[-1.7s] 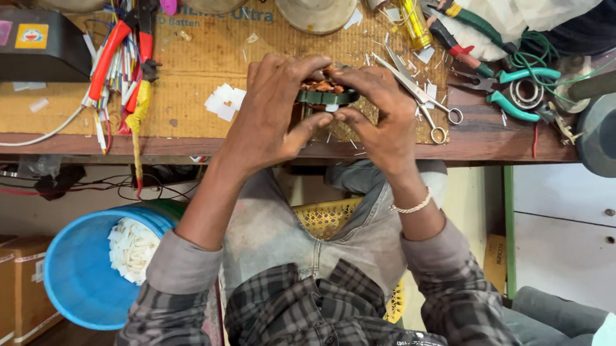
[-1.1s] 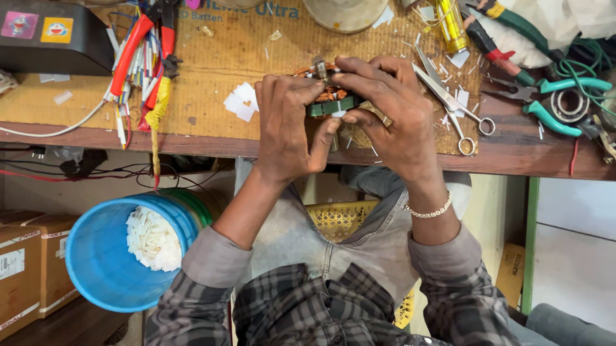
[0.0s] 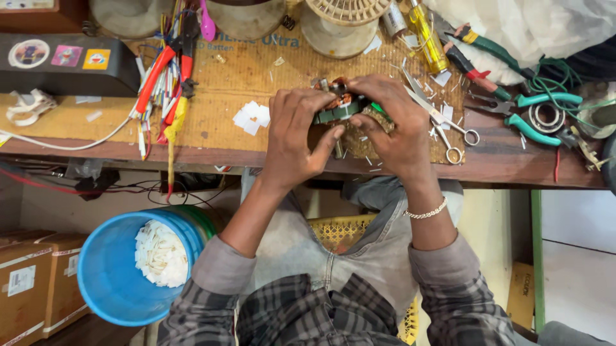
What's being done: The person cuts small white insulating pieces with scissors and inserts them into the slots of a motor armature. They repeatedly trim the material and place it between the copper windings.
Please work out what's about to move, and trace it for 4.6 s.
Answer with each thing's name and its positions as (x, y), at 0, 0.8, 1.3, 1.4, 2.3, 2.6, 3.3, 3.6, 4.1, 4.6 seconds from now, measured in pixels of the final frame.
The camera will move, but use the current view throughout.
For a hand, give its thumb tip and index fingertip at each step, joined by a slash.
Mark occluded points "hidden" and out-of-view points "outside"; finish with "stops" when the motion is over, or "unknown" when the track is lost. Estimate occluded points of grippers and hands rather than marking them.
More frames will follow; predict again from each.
copper-wound motor armature: (339, 104) (335, 86) (336, 86) (337, 86) (342, 101) (341, 96) stops
silver scissors: (438, 118) (438, 118) (438, 118) (438, 118) (438, 118) (438, 118) (445, 120) (470, 133) (373, 190) (328, 225)
small white insulating piece: (345, 112) (353, 102) (370, 95) (369, 95) hidden hidden hidden hidden hidden hidden
small white insulating piece: hidden hidden hidden hidden (263, 127) (247, 133) (235, 154) (254, 146) (242, 221) (294, 196)
left hand: (341, 130)/(330, 96) (342, 120)/(337, 86) (351, 118)/(358, 84) (350, 116)/(357, 82) (271, 165)/(262, 123) (255, 171)/(244, 138) (242, 158)/(236, 156) (238, 163)/(251, 150) (257, 206)/(260, 197) (289, 197)/(292, 192)
right hand: (348, 118)/(355, 84) (355, 108)/(362, 82) (360, 109)/(361, 77) (358, 110)/(360, 78) (377, 114)/(385, 70) (433, 110)/(445, 86) (458, 165)/(476, 138) (469, 184)/(494, 149) (353, 231)/(351, 220) (334, 272)/(317, 249)

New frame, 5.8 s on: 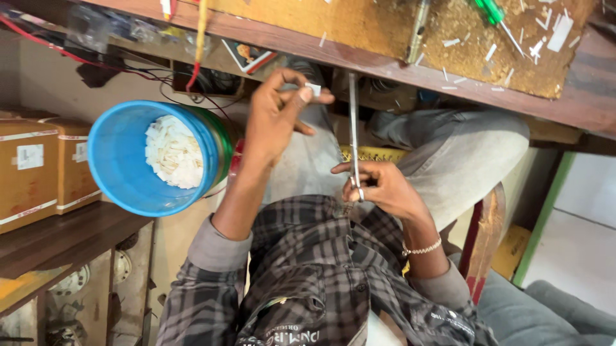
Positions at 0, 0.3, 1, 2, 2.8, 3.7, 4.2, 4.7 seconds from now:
silver scissors: (355, 154) (353, 141) (338, 158) hidden hidden hidden hidden hidden
small white insulating piece: (313, 90) (311, 94) (320, 100) (335, 146) (338, 161) (309, 124) (285, 137) (299, 134)
left hand: (309, 90)/(309, 88) (312, 95)/(309, 83) (313, 98)/(314, 94) (328, 147)/(334, 131) (330, 160)/(331, 158) (259, 119)/(256, 109) outside unknown
right hand: (347, 198)/(335, 174) (340, 196)/(330, 162) (338, 210)/(324, 181) (497, 156)/(501, 125) (346, 162)/(346, 150) (315, 122)/(315, 121) (292, 132)/(291, 131) (302, 131)/(302, 131)

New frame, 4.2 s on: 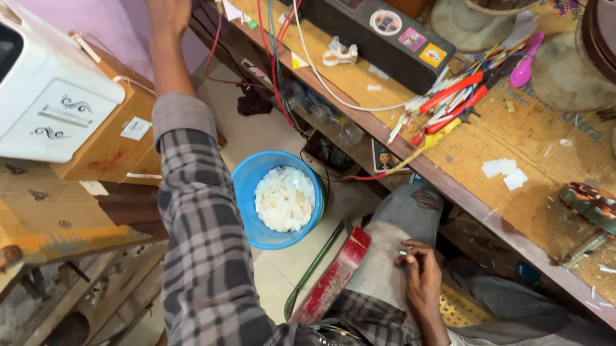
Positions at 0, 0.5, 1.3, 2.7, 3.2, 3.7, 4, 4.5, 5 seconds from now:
copper-wound motor armature: (592, 210) (592, 210) (592, 210) (592, 210) (592, 210) (592, 210) (592, 210) (607, 231) (612, 240)
small white insulating piece: (403, 253) (421, 259) (490, 318) (467, 321) (475, 318) (489, 338) (564, 341) outside outside
right hand: (413, 253)/(412, 251) (425, 259)/(424, 258) (494, 328)/(491, 314) (469, 327)/(477, 321) (469, 319)/(472, 312) (485, 335)/(480, 332) (571, 341)/(581, 342) outside outside

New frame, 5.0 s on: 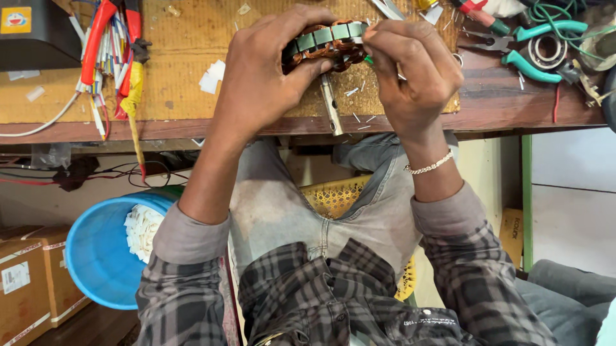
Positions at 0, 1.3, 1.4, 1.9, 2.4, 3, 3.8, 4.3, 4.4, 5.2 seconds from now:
copper-wound motor armature: (325, 43) (320, 47) (321, 51) (329, 58) (331, 52) (320, 68) (314, 58) (312, 49) (314, 50) (308, 56)
small white insulating piece: (366, 35) (332, 49) (333, 55) (336, 64) (340, 56) (327, 81) (323, 71) (321, 54) (319, 54) hidden
left hand: (327, 67)/(326, 19) (328, 61)/(330, 24) (328, 66)/(333, 29) (334, 75)/(339, 36) (330, 74)/(335, 36) (319, 87)/(325, 41) (321, 74)/(301, 39) (320, 65)/(299, 36) (322, 71)/(298, 32) (229, 139)/(200, 93)
right hand: (367, 33)/(374, 32) (348, 54)/(351, 52) (351, 59)/(353, 58) (348, 70)/(343, 67) (347, 64)/(341, 56) (324, 80)/(339, 32) (321, 69)/(329, 33) (322, 59)/(330, 30) (329, 65)/(333, 32) (432, 91)/(438, 68)

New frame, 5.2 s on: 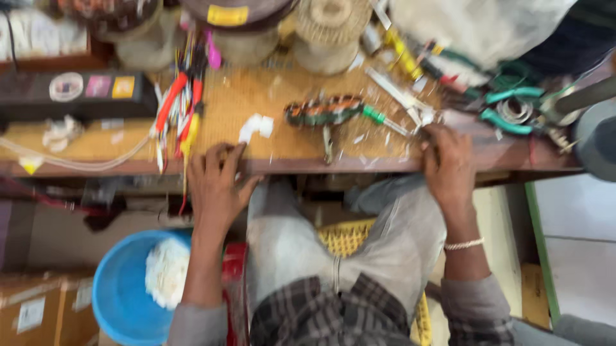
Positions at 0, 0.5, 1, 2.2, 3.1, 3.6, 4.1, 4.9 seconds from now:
silver scissors: (408, 102) (408, 102) (416, 111) (437, 153) (322, 237) (339, 218) (349, 204) (344, 208)
small white insulating piece: (244, 140) (245, 169) (240, 196) (296, 225) (294, 206) (297, 210) (300, 222) (305, 232)
left hand: (259, 176)/(242, 139) (245, 179)/(242, 167) (239, 202)/(234, 190) (292, 223)/(294, 215) (289, 203)/(291, 202) (290, 210)/(290, 202) (295, 223)/(297, 218) (304, 236)/(308, 223)
right hand: (425, 142)/(428, 124) (421, 152)/(425, 138) (433, 143)/(448, 117) (441, 196)/(451, 162) (330, 277)/(318, 257) (332, 267)/(328, 249) (326, 252)/(322, 227) (323, 244)/(323, 220)

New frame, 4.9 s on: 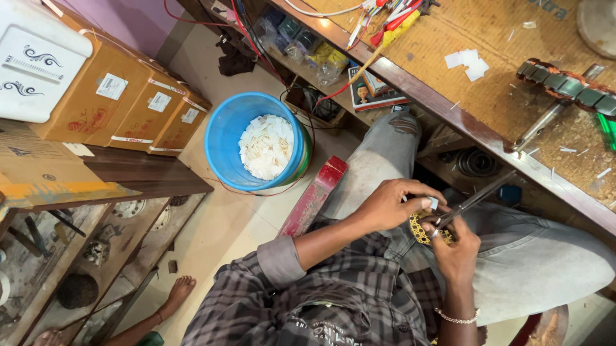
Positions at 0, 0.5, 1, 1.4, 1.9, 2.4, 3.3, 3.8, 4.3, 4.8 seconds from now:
silver scissors: (460, 209) (508, 234) (441, 218) (419, 220) (415, 224) (414, 219) (521, 214) (440, 212) (430, 218) (442, 224)
small white insulating piece: (432, 203) (439, 219) (437, 189) (423, 183) (424, 181) (420, 179) (450, 202) (449, 183) (443, 178) (446, 175)
left hand: (428, 205)/(440, 197) (438, 217)/(437, 211) (434, 185)/(436, 180) (422, 180)/(422, 176) (423, 177)/(424, 175) (420, 173)/(420, 173) (451, 203)/(453, 193) (445, 179)/(448, 174) (439, 174)/(442, 172) (442, 169)/(443, 168)
right hand: (425, 223)/(442, 205) (444, 226)/(459, 213) (408, 240)/(411, 223) (398, 261)/(395, 230) (399, 265)/(394, 235) (400, 259)/(397, 243) (454, 205)/(465, 200) (424, 255)/(423, 222) (415, 268)/(411, 238) (430, 266)/(434, 251)

